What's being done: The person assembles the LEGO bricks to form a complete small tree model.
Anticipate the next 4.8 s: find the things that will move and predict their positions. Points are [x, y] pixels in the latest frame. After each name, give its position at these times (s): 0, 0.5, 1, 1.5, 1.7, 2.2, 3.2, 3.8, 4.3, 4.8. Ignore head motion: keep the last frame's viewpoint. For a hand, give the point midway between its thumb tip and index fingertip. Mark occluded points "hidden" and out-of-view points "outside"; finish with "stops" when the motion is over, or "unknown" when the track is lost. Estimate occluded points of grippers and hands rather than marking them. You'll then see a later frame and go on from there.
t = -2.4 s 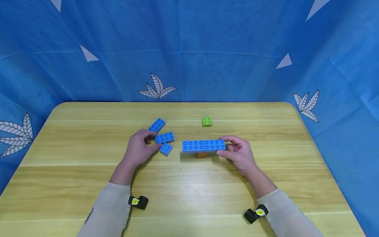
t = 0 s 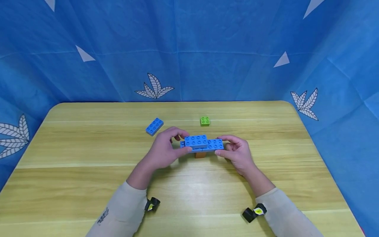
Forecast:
right hand: [218, 145] [218, 145] [217, 144] [204, 141] stops

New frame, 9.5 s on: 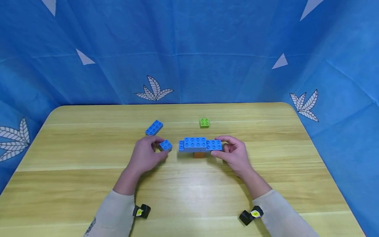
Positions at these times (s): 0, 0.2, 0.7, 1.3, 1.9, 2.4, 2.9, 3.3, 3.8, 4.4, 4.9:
LEGO tree base with orange trunk and blue row: [200, 151] [199, 151] [200, 151] [201, 151] [214, 149] [206, 151] [200, 152] stops
blue 2x2 LEGO brick: [166, 145] [168, 138] [187, 128] [212, 132] [212, 141] stops
left hand: [168, 146] [170, 138] [188, 129] [213, 133] [213, 142] [207, 141] [196, 145] [198, 145] [198, 146] [198, 146] [195, 142]

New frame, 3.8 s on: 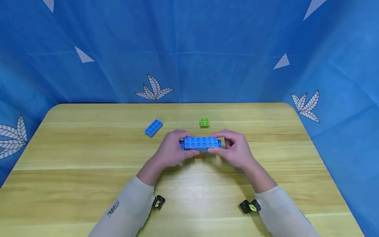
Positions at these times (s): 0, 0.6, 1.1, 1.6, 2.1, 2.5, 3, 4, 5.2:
blue 2x4 LEGO brick: [154, 128] [154, 128] [154, 128] [154, 128] [153, 128] [153, 128] [159, 125] [193, 130] [201, 141]
left hand: [198, 146] [198, 146] [195, 142] [168, 128] [154, 129] [153, 131] [159, 127] [189, 131] [198, 141]

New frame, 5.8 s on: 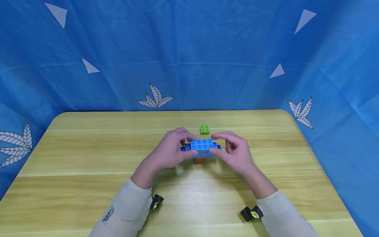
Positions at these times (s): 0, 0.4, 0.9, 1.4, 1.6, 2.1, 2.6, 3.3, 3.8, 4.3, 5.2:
green 2x2 LEGO brick: [204, 130] [204, 130] [204, 130] [204, 130] [204, 130] [204, 130] [204, 128] [208, 127] [209, 128] [202, 139] [201, 141]
right hand: [213, 143] [210, 145] [211, 145] [211, 144] [212, 141] [212, 124] [206, 128] [210, 127] [212, 130] [206, 139] [201, 142]

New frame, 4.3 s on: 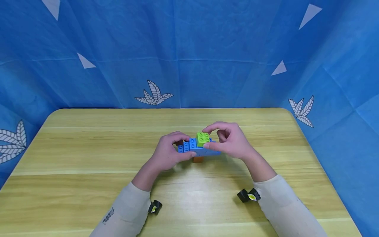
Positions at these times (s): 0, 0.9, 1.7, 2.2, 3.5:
LEGO tree base with orange trunk and blue row: [199, 156] [199, 156] [199, 156] [198, 156] [193, 145]
blue 2x4 LEGO brick: [187, 147] [187, 147] [189, 150] [187, 149] [189, 136]
blue 2x2 LEGO brick: [211, 151] [214, 143] [214, 146] [212, 147] [203, 136]
blue 2x4 LEGO brick: [195, 145] [194, 145] [201, 149] [199, 149] [194, 130]
green 2x2 LEGO brick: [203, 139] [202, 141] [203, 141] [200, 141] [194, 123]
left hand: [195, 147] [196, 147] [187, 149] [182, 150] [177, 141]
right hand: [206, 139] [201, 141] [220, 150] [219, 150] [212, 142]

